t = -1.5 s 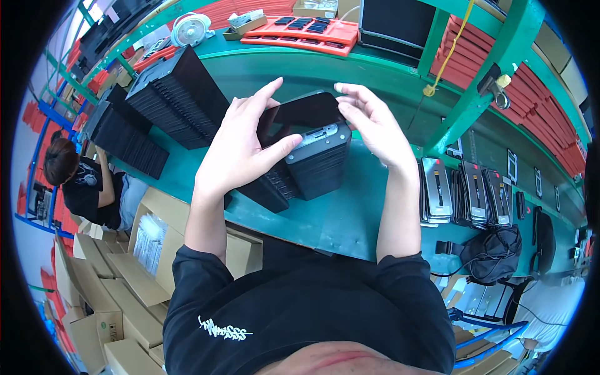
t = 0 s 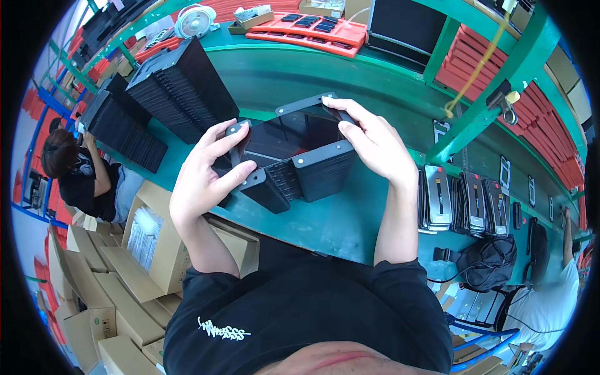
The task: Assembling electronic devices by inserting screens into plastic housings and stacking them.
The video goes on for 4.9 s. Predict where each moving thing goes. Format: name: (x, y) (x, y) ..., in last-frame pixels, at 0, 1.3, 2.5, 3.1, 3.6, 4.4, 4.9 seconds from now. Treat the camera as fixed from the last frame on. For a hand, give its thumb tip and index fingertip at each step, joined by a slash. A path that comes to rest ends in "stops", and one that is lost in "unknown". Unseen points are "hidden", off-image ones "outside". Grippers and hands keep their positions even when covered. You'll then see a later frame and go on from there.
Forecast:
black phone screen: (289, 137) (287, 137) (210, 171) stops
black plastic housing tray: (292, 142) (286, 143) (209, 177) stops
white phone mid-frame: (441, 136) (441, 136) (441, 136) (399, 122) (355, 83) (254, 153) (254, 153)
thin pick tool on yellow elastic cord: (448, 112) (311, 190) hidden (451, 103) stops
left hand: (249, 167)/(247, 130) (268, 192)/(259, 132) (223, 190)/(194, 144) (270, 189)/(232, 121) (275, 190)/(228, 115) (266, 189)/(234, 135) (298, 255)/(322, 229)
right hand: (343, 125)/(331, 102) (294, 190)/(312, 200) (411, 100)/(408, 100) (399, 118)/(403, 114) (375, 94)/(380, 97) (361, 134)/(363, 129) (420, 218)/(427, 205)

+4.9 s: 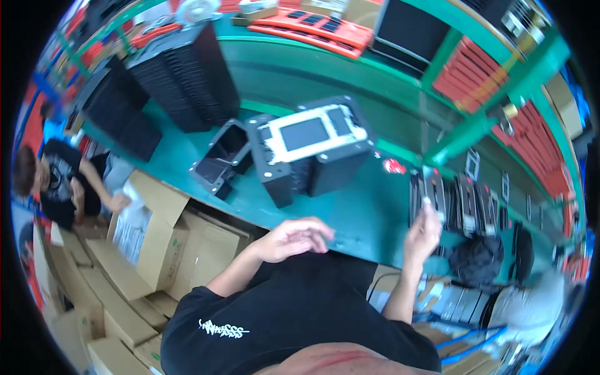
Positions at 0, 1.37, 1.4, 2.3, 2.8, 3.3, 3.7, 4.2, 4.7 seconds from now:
black phone screen: (433, 192) (335, 164) (335, 159) (337, 115) (329, 125) (321, 130) (319, 128) (314, 130) (313, 131)
left hand: (308, 248)/(329, 223) (290, 179)/(341, 163) (287, 174)/(339, 154) (320, 134)/(316, 84) (318, 143)/(316, 86) (313, 151)/(307, 90) (313, 151)/(305, 93) (271, 154)/(270, 118) (278, 163)/(283, 124)
right hand: (419, 216)/(425, 204) (360, 202)/(342, 173) (359, 207)/(338, 183) (370, 107)/(361, 95) (360, 116)/(355, 103) (354, 123)/(354, 104) (352, 124)/(354, 104) (355, 123)/(353, 106) (459, 103)/(459, 98)

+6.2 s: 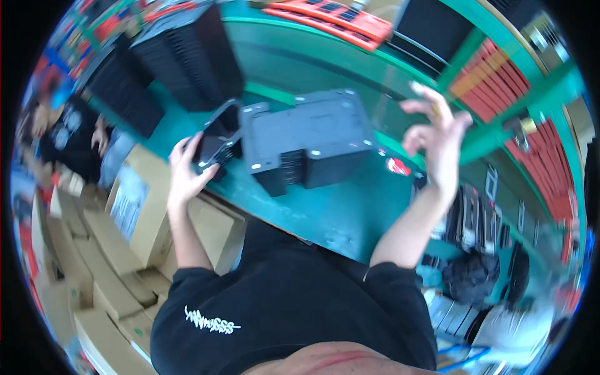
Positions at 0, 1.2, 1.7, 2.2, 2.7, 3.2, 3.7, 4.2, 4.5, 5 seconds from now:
black phone screen: (217, 134) (209, 143) stops
black phone screen: (436, 204) (436, 204) (436, 204) (436, 204) (433, 203) (351, 208) (333, 226) (325, 209) (325, 193) (289, 112)
white phone mid-frame: hidden (391, 116) (356, 83) (306, 129) stops
thin pick tool on yellow elastic cord: (435, 110) (475, 108) stops
left hand: (214, 169)/(198, 134) (272, 176)/(250, 99) (281, 173)/(231, 84) (278, 177)/(270, 101) (190, 215)/(226, 214) (343, 248)/(357, 193) (327, 250)/(330, 206) (313, 221)/(336, 198) (293, 197)/(331, 193) (271, 149)/(269, 83)
right hand: (472, 111)/(417, 91) (398, 122)/(406, 122) (378, 91)/(381, 90) (328, 124)/(341, 115) (420, 217)/(429, 208) (353, 246)/(356, 232) (344, 217)/(339, 212) (403, 154)/(404, 158) (375, 180)/(377, 159) (369, 152)/(354, 146)

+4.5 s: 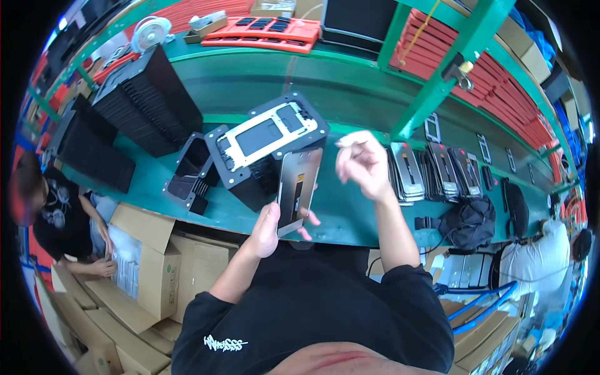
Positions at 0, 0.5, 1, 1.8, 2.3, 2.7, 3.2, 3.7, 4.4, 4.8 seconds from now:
black phone screen: (298, 187) (244, 122) (278, 113) (268, 131) (259, 137) (265, 132) (265, 134) (256, 126) (185, 169) (188, 170)
black plastic housing tray: (268, 137) (268, 137) (268, 137) (268, 137) (262, 142) (268, 138) (266, 139) (257, 132) (188, 171) (190, 173)
thin pick tool on yellow elastic cord: (401, 62) (401, 62) (401, 62) (401, 62) (401, 62) (401, 62) (353, 130) (285, 135) (378, 90) (422, 70)
left hand: (271, 200)/(306, 188) (238, 158)/(222, 104) (272, 140)/(256, 82) (268, 152)/(250, 91) (226, 161)/(214, 133) (226, 169)/(221, 135) (251, 188)/(234, 134) (242, 164)/(230, 126) (189, 203)/(162, 175) (249, 192)/(203, 126)
right hand: (339, 162)/(335, 143) (323, 136)/(309, 136) (315, 97)/(305, 93) (306, 116)/(302, 99) (306, 118)/(299, 99) (347, 114)/(341, 98) (352, 135)/(336, 150) (292, 154)/(287, 163) (413, 79)/(357, 82) (354, 105)/(363, 97)

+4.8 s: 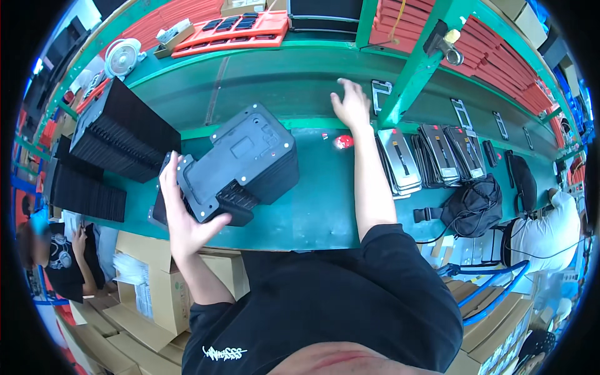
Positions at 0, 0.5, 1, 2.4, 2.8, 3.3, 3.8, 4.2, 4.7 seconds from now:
black phone screen: (399, 159) (399, 159) (399, 159) (395, 161) (308, 216) (286, 221) (251, 208) (184, 169) (237, 131)
white phone mid-frame: (382, 97) (340, 91) (322, 98) (228, 161) stops
left hand: (225, 215)/(169, 155) (229, 209)/(170, 154) (233, 209)/(173, 152) (229, 266)/(264, 260) (324, 253)/(313, 201) (297, 250)/(293, 208) (218, 230)/(270, 197) (189, 214)/(176, 147) (236, 162)/(211, 107)
right hand: (334, 94)/(344, 83) (338, 93)/(347, 85) (334, 98)/(339, 101) (386, 186)/(391, 174) (323, 233)/(320, 222) (331, 145)/(331, 148) (288, 204)/(264, 181) (279, 201)/(262, 201) (280, 97)/(276, 100)

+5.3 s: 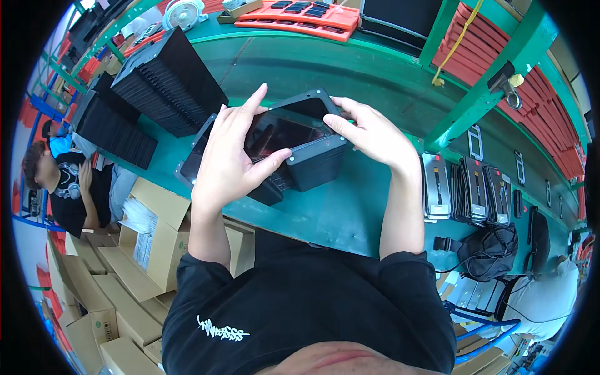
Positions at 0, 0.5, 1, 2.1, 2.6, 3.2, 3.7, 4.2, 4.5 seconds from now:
black phone screen: (289, 128) (289, 122) (143, 103) (217, 173) (194, 177) (249, 148) (271, 117) (297, 119) (290, 130)
left hand: (283, 154)/(267, 88) (288, 146)/(272, 70) (146, 128)/(149, 89) (235, 190)/(225, 173) (191, 197)/(206, 167) (195, 182)/(262, 153) (262, 146)/(238, 87) (289, 150)/(274, 87) (281, 156)/(268, 91)
right hand: (327, 117)/(333, 104) (329, 116)/(324, 110) (363, 88)/(350, 88) outside (430, 342)/(440, 353) (295, 199)/(271, 165) (367, 90)/(358, 80) (345, 107)/(343, 98) (333, 121)/(334, 104)

